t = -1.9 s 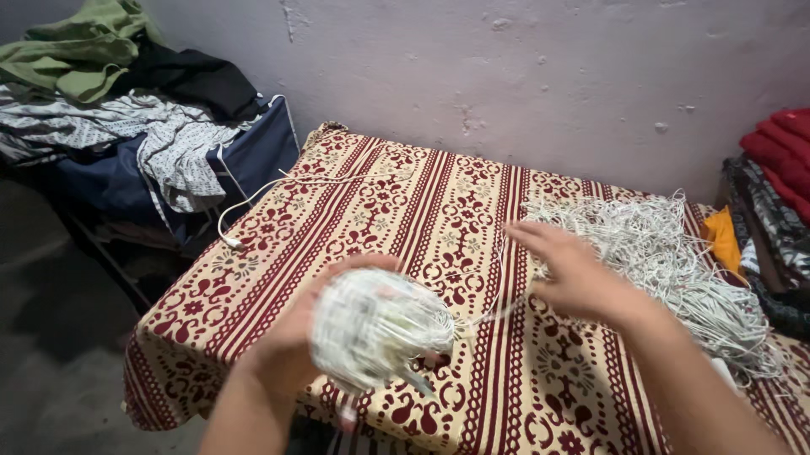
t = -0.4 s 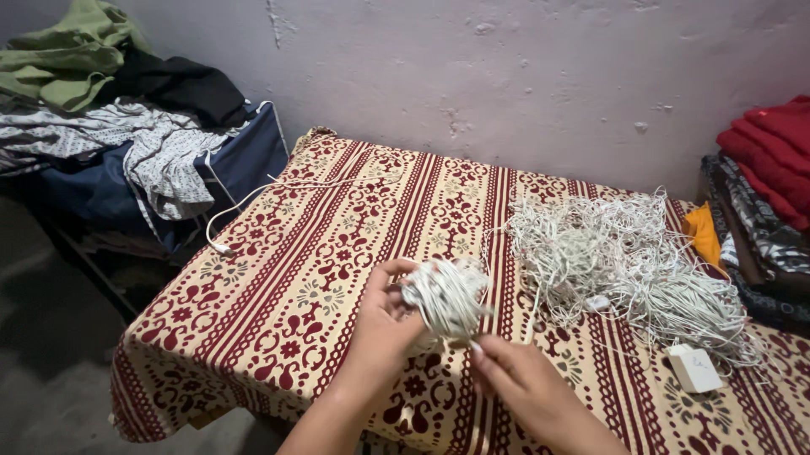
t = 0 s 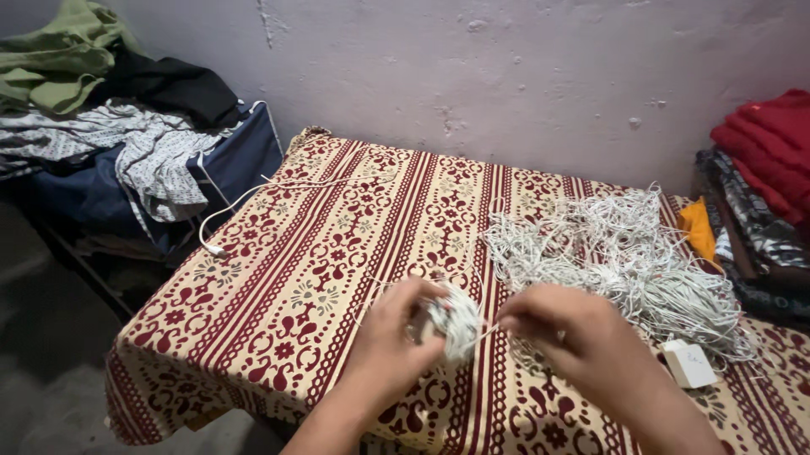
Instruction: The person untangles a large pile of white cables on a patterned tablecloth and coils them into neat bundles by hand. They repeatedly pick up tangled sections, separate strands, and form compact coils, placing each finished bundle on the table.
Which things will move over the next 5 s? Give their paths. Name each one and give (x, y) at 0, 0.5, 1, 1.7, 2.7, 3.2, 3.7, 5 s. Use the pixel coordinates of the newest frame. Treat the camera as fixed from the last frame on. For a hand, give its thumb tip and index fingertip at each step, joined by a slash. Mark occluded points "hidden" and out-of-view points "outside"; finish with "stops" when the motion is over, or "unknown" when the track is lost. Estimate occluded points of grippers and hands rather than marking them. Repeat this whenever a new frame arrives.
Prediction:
large wound ball of white string-light cable: (451, 321) (433, 312) (185, 239) (362, 284) (449, 348) (400, 351) (216, 317) (497, 442)
tangled pile of white cables: (614, 263) (614, 263) (611, 244) (615, 281) (615, 281) (615, 281) (636, 254) (642, 339)
left hand: (439, 350)/(443, 306) (428, 316)/(452, 262) (166, 239)/(180, 215) (355, 301)/(340, 254) (439, 366)/(450, 303) (390, 352)/(419, 294) (207, 320)/(239, 253) (462, 454)/(473, 368)
right hand: (506, 330)/(504, 325) (476, 328)/(467, 334) (597, 251)/(611, 190) (424, 398)/(426, 403) (489, 397)/(498, 384) (461, 373)/(452, 345) (575, 255)/(579, 186) (480, 341)/(482, 338)

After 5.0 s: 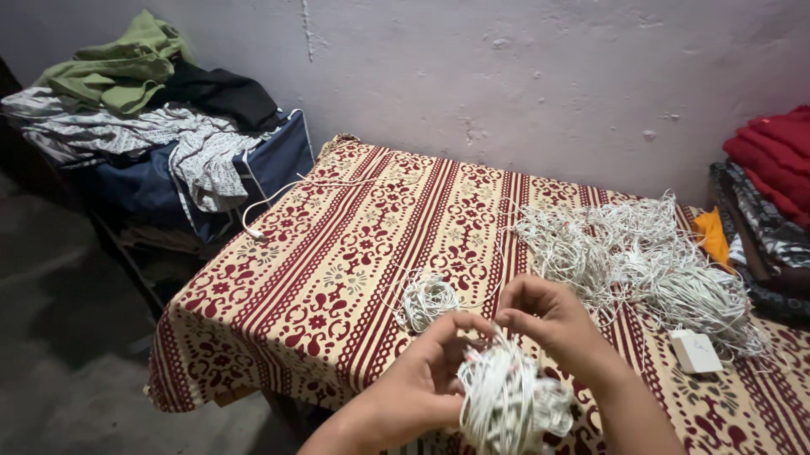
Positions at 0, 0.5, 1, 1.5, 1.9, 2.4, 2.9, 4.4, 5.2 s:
large wound ball of white string-light cable: (509, 399) (467, 296) (498, 340) (280, 255) (421, 334) (457, 330) (499, 333) (506, 393) (458, 383)
left hand: (478, 399)/(489, 331) (468, 309)/(468, 263) (492, 345)/(504, 282) (243, 266)/(273, 206) (406, 338)/(413, 269) (448, 359)/(439, 285) (495, 348)/(487, 276) (481, 391)/(516, 327) (448, 390)/(469, 320)
right hand: (495, 316)/(496, 315) (505, 390)/(507, 381) (508, 328)/(502, 307) (585, 265)/(573, 224) (484, 342)/(456, 246) (496, 411)/(501, 409) (513, 357)/(502, 365) (517, 331)/(509, 335) (550, 320)/(506, 259)

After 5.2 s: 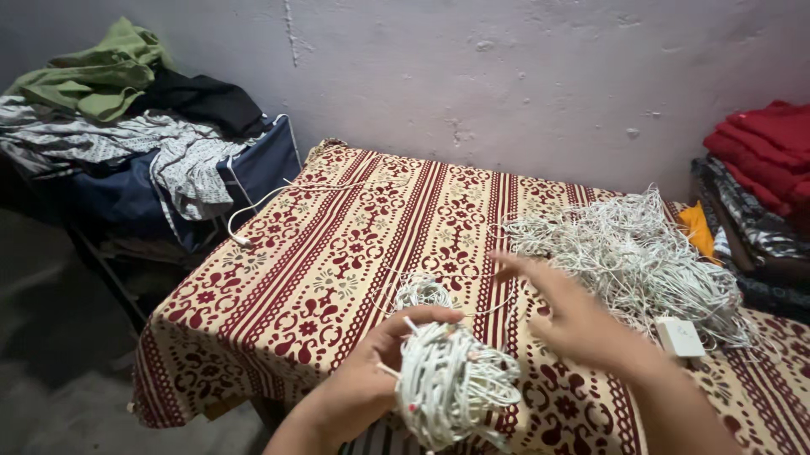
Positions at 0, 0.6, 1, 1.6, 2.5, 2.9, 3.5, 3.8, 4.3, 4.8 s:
large wound ball of white string-light cable: (451, 383) (467, 335) (519, 401) (501, 329) (403, 302) (431, 290) (406, 288) (455, 323) (461, 300) (482, 309)
left hand: (441, 391)/(461, 320) (458, 364)/(441, 311) (485, 414)/(517, 352) (491, 350)/(486, 279) (400, 311)/(386, 259) (423, 314)/(415, 244) (399, 293)/(390, 271) (453, 339)/(441, 283) (450, 320)/(442, 255) (481, 322)/(480, 253)
right hand: (541, 318)/(496, 258) (514, 440)/(519, 432) (528, 338)/(522, 341) (521, 377)/(540, 385) (580, 287)/(567, 235) (479, 379)/(467, 376) (537, 397)/(529, 396) (522, 348)/(520, 337) (500, 363)/(495, 365) (511, 379)/(511, 366)

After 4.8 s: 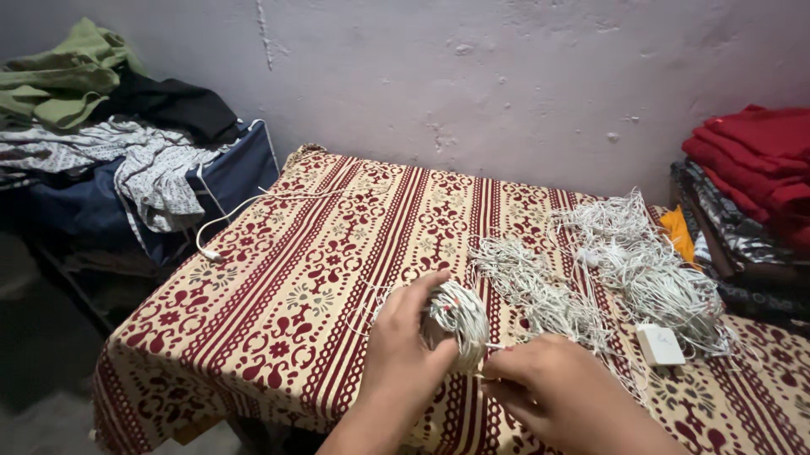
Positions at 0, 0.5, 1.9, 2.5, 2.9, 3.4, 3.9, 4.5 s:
large wound ball of white string-light cable: (457, 324) (479, 411) (470, 389) (449, 392) (454, 401) (434, 388) (421, 386) (428, 389)
left hand: (455, 337)/(453, 265) (458, 408)/(501, 357) (455, 384)/(470, 338) (444, 388)/(457, 346) (438, 403)/(463, 355) (424, 381)/(445, 336) (423, 376)/(446, 339) (416, 384)/(442, 338)
right hand: (487, 396)/(487, 383) (498, 394)/(507, 371) (574, 255)/(542, 232) (484, 350)/(470, 330) (543, 317)/(517, 298) (499, 344)/(477, 312) (521, 313)/(498, 302) (491, 363)/(471, 329)

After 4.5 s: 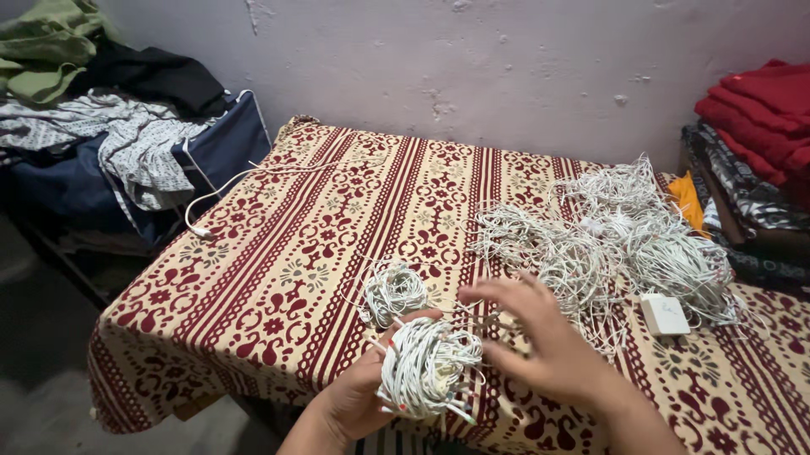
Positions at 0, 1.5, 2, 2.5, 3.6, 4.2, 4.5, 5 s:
large wound ball of white string-light cable: (427, 367) (388, 349) (376, 329) (392, 334) (371, 301) (255, 283) (101, 270) (351, 303)
left hand: (413, 362)/(440, 314) (361, 348)/(403, 320) (354, 332)/(368, 299) (381, 343)/(377, 287) (342, 296)/(371, 262) (212, 284)/(259, 242) (80, 278)/(114, 240) (323, 300)/(361, 251)
right hand: (491, 339)/(470, 304) (598, 301)/(591, 293) (567, 343)/(547, 297) (423, 384)/(409, 360) (542, 308)/(528, 303) (487, 326)/(469, 292) (532, 286)/(514, 268) (489, 274)/(460, 209)

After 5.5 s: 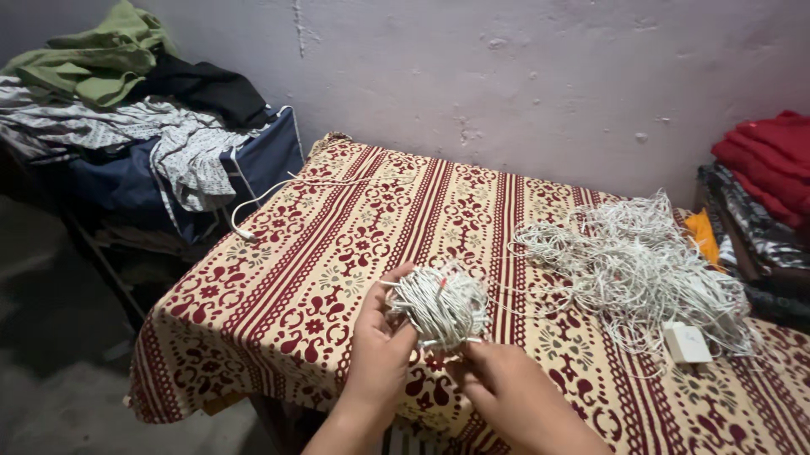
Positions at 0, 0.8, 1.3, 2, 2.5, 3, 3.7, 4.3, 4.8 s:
large wound ball of white string-light cable: (439, 307) (519, 347) (488, 278) (560, 330) (416, 192) (154, 200) (182, 177) (230, 200) (399, 217)
tangled pile of white cables: (635, 269) (635, 269) (635, 269) (635, 269) (635, 263) (607, 244) (628, 241) (629, 240) (648, 201)
left hand: (421, 319)/(414, 265) (482, 346)/(530, 281) (478, 292)/(476, 230) (543, 331)/(563, 249) (385, 200)/(415, 165) (128, 204)/(149, 178) (142, 171)/(177, 145) (202, 194)/(237, 166) (381, 199)/(383, 161)
right hand: (463, 378)/(465, 375) (532, 293)/(536, 290) (518, 360)/(516, 351) (561, 289)/(549, 295) (554, 329)/(531, 273) (624, 224)/(614, 209) (496, 253)/(496, 255) (593, 241)/(581, 219) (432, 282)/(415, 276)

